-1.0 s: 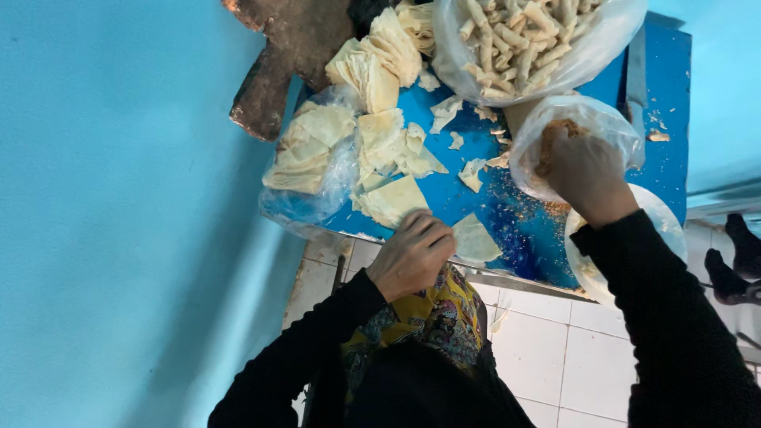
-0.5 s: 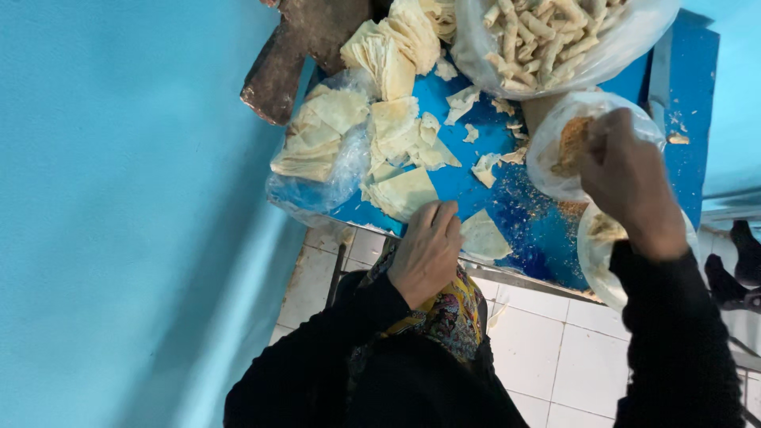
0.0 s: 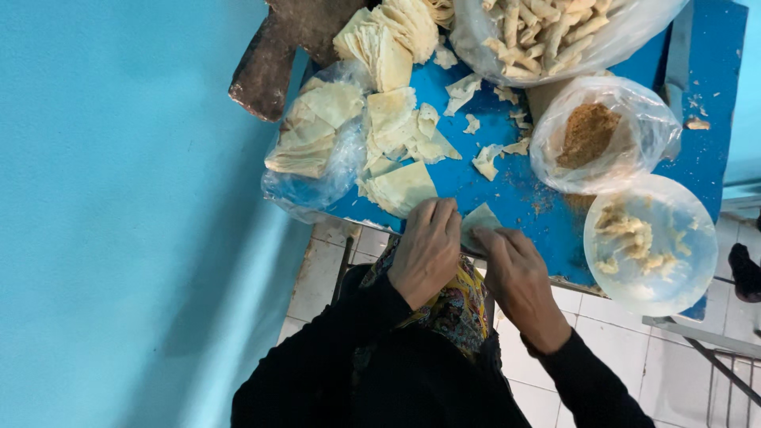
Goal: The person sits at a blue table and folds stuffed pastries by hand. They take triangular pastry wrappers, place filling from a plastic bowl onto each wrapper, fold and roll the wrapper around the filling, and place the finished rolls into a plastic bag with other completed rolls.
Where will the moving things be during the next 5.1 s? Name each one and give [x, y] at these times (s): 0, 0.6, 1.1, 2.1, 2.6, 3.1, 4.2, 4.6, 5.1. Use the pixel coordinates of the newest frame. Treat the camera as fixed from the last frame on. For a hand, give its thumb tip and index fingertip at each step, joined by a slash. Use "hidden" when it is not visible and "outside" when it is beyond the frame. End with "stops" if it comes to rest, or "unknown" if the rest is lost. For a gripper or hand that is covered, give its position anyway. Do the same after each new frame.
triangular pastry wrapper: [479, 227] [491, 237] [484, 230] [497, 227] [501, 220] hidden hidden hidden hidden
triangular pastry wrapper: [403, 188] [403, 188] [403, 188] [403, 188] [403, 188] [403, 188] [405, 190] [404, 191] [515, 148]
left hand: [454, 234]/[453, 213] [465, 256]/[479, 242] [460, 256]/[471, 244] [476, 231]/[479, 227] [480, 237]/[482, 226] [478, 253]/[478, 226] [386, 197]/[385, 170] [385, 196]/[383, 174] [403, 196]/[401, 169]
right hand: [490, 249]/[480, 235] [514, 247]/[524, 225] [495, 253]/[501, 231] [502, 230]/[511, 199] [510, 237]/[516, 215] [511, 259]/[509, 226] [420, 195]/[412, 147] [413, 199]/[411, 152] [531, 168]/[559, 136]

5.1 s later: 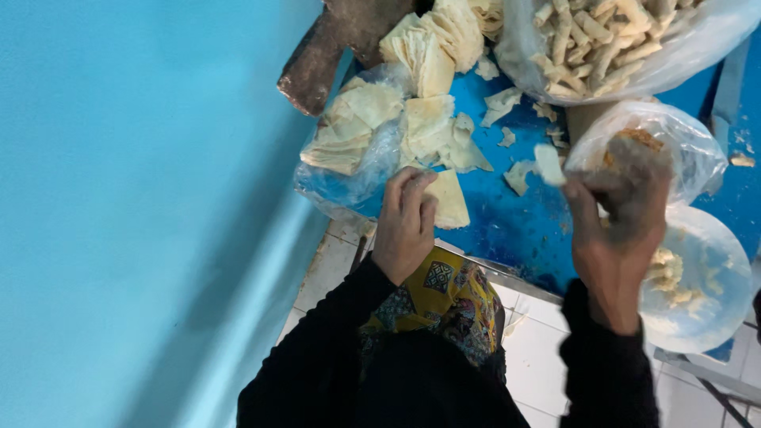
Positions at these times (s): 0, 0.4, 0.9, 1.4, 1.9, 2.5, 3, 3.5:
triangular pastry wrapper: [549, 165] [511, 240] [507, 243] [508, 246] [508, 246] [508, 246] [506, 245] [517, 250]
left hand: [432, 200]/[433, 174] [484, 267]/[488, 245] [484, 266]/[487, 246] [483, 268]/[487, 249] [483, 266]/[486, 250] [481, 260]/[470, 244] [488, 258]/[478, 249] [504, 276]/[505, 258]
right hand: [564, 186]/[597, 158] [544, 251]/[531, 218] [537, 243]/[521, 206] [545, 244]/[530, 208] [640, 197]/[619, 177] [607, 164]/[627, 157] [532, 269]/[517, 251] [546, 259]/[551, 240]

